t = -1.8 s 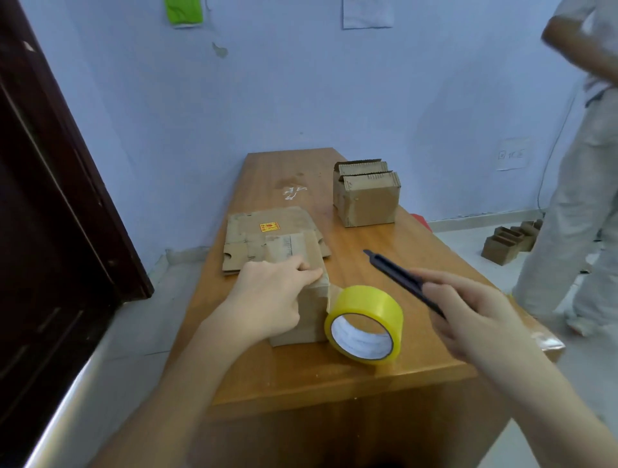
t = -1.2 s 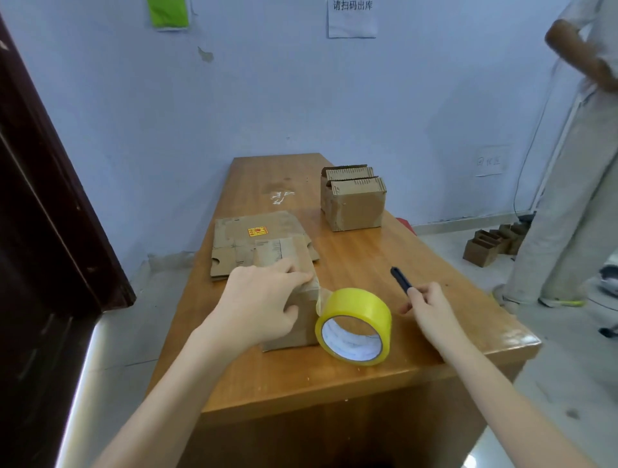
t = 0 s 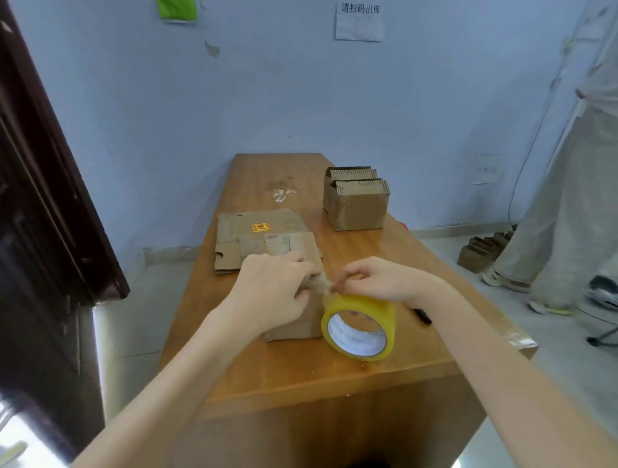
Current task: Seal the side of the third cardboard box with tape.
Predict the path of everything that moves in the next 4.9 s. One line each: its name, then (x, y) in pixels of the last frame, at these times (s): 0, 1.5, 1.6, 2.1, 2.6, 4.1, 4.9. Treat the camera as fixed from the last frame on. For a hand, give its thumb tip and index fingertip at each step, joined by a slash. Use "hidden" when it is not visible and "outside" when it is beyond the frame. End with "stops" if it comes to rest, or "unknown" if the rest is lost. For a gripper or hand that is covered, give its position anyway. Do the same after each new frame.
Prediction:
yellow tape roll: (358, 325) (381, 316) stops
left hand: (313, 275)/(325, 255) (270, 299)/(285, 275) (271, 294)/(284, 274) (276, 301)/(283, 278) (285, 290)/(284, 278) (281, 289)/(288, 279) (282, 291)/(297, 279)
right hand: (332, 283)/(333, 293) (333, 290)/(306, 279) (328, 291)/(309, 279) (318, 291)/(309, 277) (317, 290)/(311, 279) (322, 286)/(312, 270) (316, 307)/(309, 271)

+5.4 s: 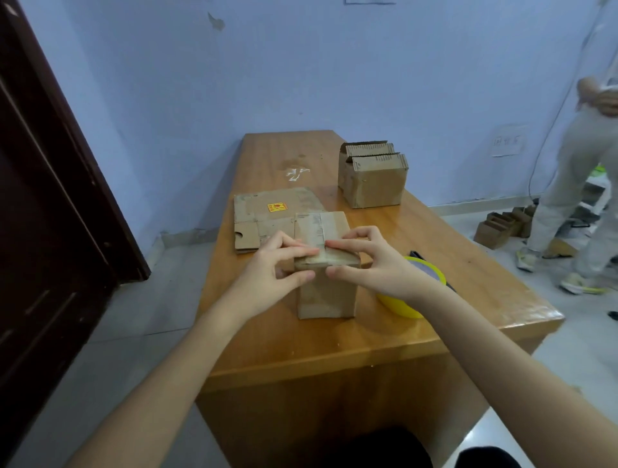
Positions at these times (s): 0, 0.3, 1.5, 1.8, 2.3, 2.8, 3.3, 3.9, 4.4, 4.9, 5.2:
small taped cardboard box: (325, 267) (327, 269) (312, 273) (326, 270) (330, 266) stops
yellow tape roll: (413, 289) (413, 289) (413, 289) (413, 289) (413, 289) (411, 285) (468, 260) (415, 233) (385, 227) (399, 232) (421, 231)
left hand: (315, 269)/(323, 242) (330, 266)/(329, 239) (281, 236)/(274, 229) (291, 221)/(283, 216) (294, 200)/(294, 209) (292, 223)/(302, 226) (399, 222)/(392, 200) (353, 193)/(350, 206) (342, 210)/(331, 222) (296, 190)/(286, 206) (302, 199)/(302, 216)
right hand: (324, 268)/(322, 239) (331, 273)/(322, 242) (334, 241)/(354, 247) (350, 240)/(371, 255) (377, 206)/(384, 251) (394, 311)/(408, 247) (457, 295)/(446, 212) (423, 235)/(407, 230) (388, 200)/(431, 237) (389, 213)/(437, 237) (393, 214)/(439, 231)

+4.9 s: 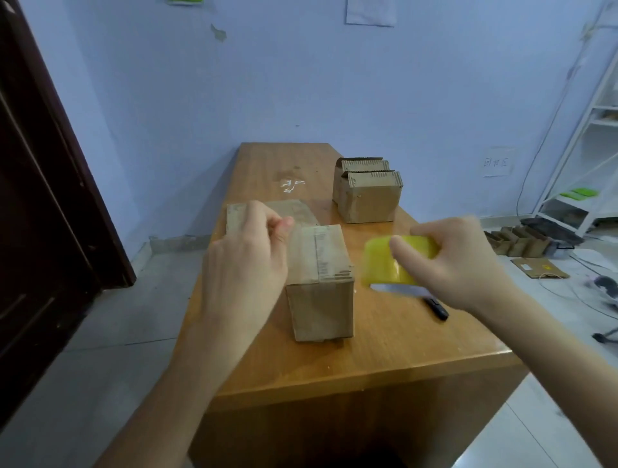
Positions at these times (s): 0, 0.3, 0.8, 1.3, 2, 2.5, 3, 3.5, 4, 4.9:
small taped cardboard box: (321, 284) (321, 284) (321, 284) (321, 284) (321, 284) (321, 284) (321, 284) (321, 284) (307, 253) (318, 263)
yellow tape roll: (401, 265) (420, 264) (409, 271) (402, 298) (405, 280) (402, 299) (400, 305) (395, 305) (389, 308) (410, 320)
left hand: (292, 209)/(281, 224) (297, 218)/(296, 235) (282, 235)/(285, 257) (271, 250)/(257, 266) (264, 250)/(256, 271) (285, 271)/(285, 288) (289, 279)/(276, 274) (298, 299)/(282, 266) (357, 304)/(354, 259) (338, 324)/(350, 270)
right hand: (387, 237)/(435, 264) (390, 237)/(436, 256) (384, 239)/(417, 260) (378, 254)/(419, 286) (346, 266)/(401, 247) (354, 276)/(403, 276) (353, 275)/(396, 286) (348, 277)/(390, 285) (348, 273)/(383, 287) (369, 313)/(373, 273)

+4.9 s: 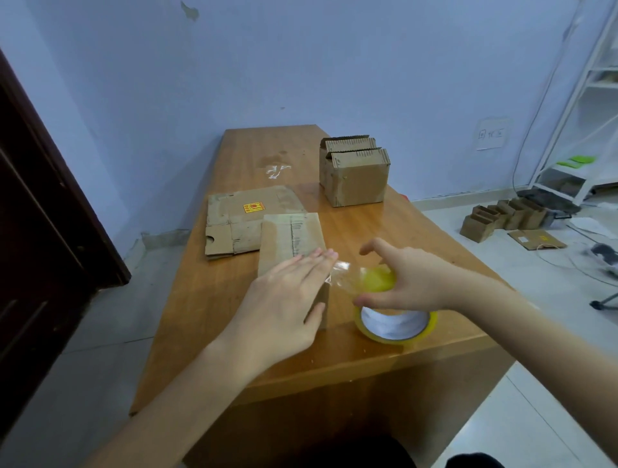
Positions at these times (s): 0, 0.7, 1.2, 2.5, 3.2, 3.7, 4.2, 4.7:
small taped cardboard box: (293, 253) (298, 284) (281, 272) (279, 278) stops
yellow tape roll: (394, 307) (402, 302) (378, 293) stops
black utility knife: (410, 286) (410, 286) (410, 286) (410, 286) (407, 269) (392, 232) (348, 271) (340, 289)
left hand: (318, 315)/(329, 258) (308, 274)/(327, 216) (301, 285)/(314, 254) (300, 287)/(306, 261) (307, 272)/(306, 260) (316, 278)/(307, 259) (311, 279)/(308, 260) (304, 274)/(315, 257)
right hand: (351, 302)/(356, 259) (353, 303)/(345, 243) (290, 278)/(318, 235) (325, 236)/(332, 205) (399, 273)/(421, 275) (388, 240)/(395, 234) (355, 264)/(344, 264) (351, 283)/(332, 284)

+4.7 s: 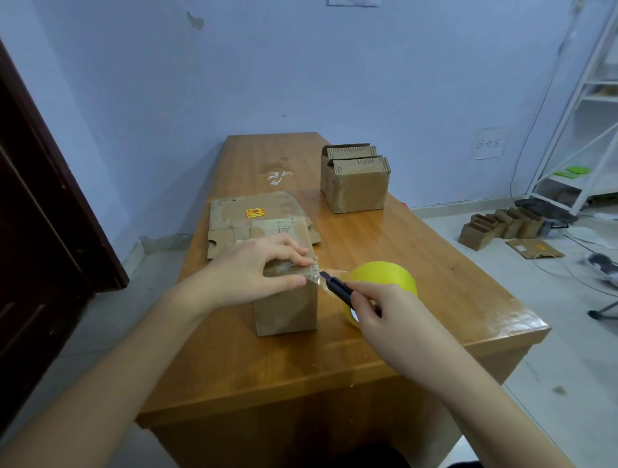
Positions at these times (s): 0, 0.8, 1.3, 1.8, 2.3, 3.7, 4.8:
yellow tape roll: (381, 290) (381, 290) (381, 290) (381, 290) (382, 301) (409, 295) (409, 295)
black utility knife: (344, 292) (421, 255) (434, 266) hidden hidden (459, 297) (459, 297)
left hand: (308, 277)/(318, 261) (309, 279)/(317, 264) (308, 280)/(317, 264) (308, 277)/(318, 262) (309, 278)/(317, 262) (316, 280)/(308, 242) (246, 294)/(265, 266)
right hand: (354, 286)/(335, 288) (437, 255)/(412, 245) (436, 271)/(445, 274) (386, 230)/(385, 213) (335, 280)/(338, 282) (305, 290)/(311, 267) (314, 283)/(296, 269)

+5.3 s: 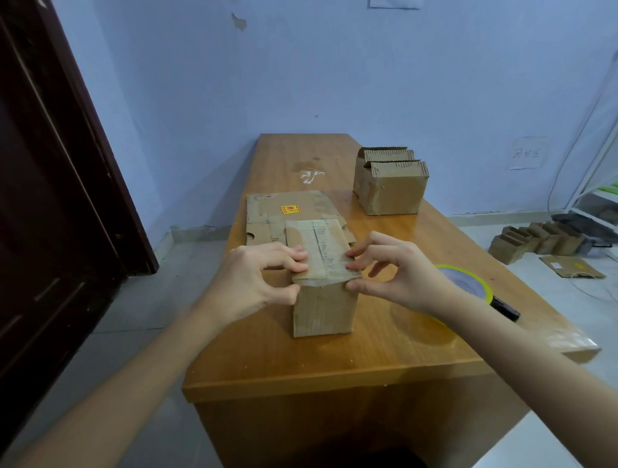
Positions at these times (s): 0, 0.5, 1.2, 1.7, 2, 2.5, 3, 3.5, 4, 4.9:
small taped cardboard box: (323, 280) (324, 280) (327, 282) (326, 281) (328, 281) (330, 284) (323, 279) (331, 259) (365, 212) (423, 217)
left hand: (297, 287)/(307, 264) (306, 291)/(312, 264) (325, 282)/(313, 268) (327, 283)/(310, 267) (311, 284)/(313, 264) (311, 288)/(316, 253) (314, 212)/(301, 213) (322, 187)/(309, 215) (340, 180)/(326, 183) (403, 230)/(386, 216)
right hand: (348, 284)/(350, 275) (350, 291)/(349, 271) (353, 274)/(356, 273) (340, 280)/(350, 272) (364, 274)/(353, 272) (378, 272)/(352, 261) (352, 263)/(359, 274) (374, 233)/(368, 244) (404, 213)/(414, 194) (450, 223)/(458, 214)

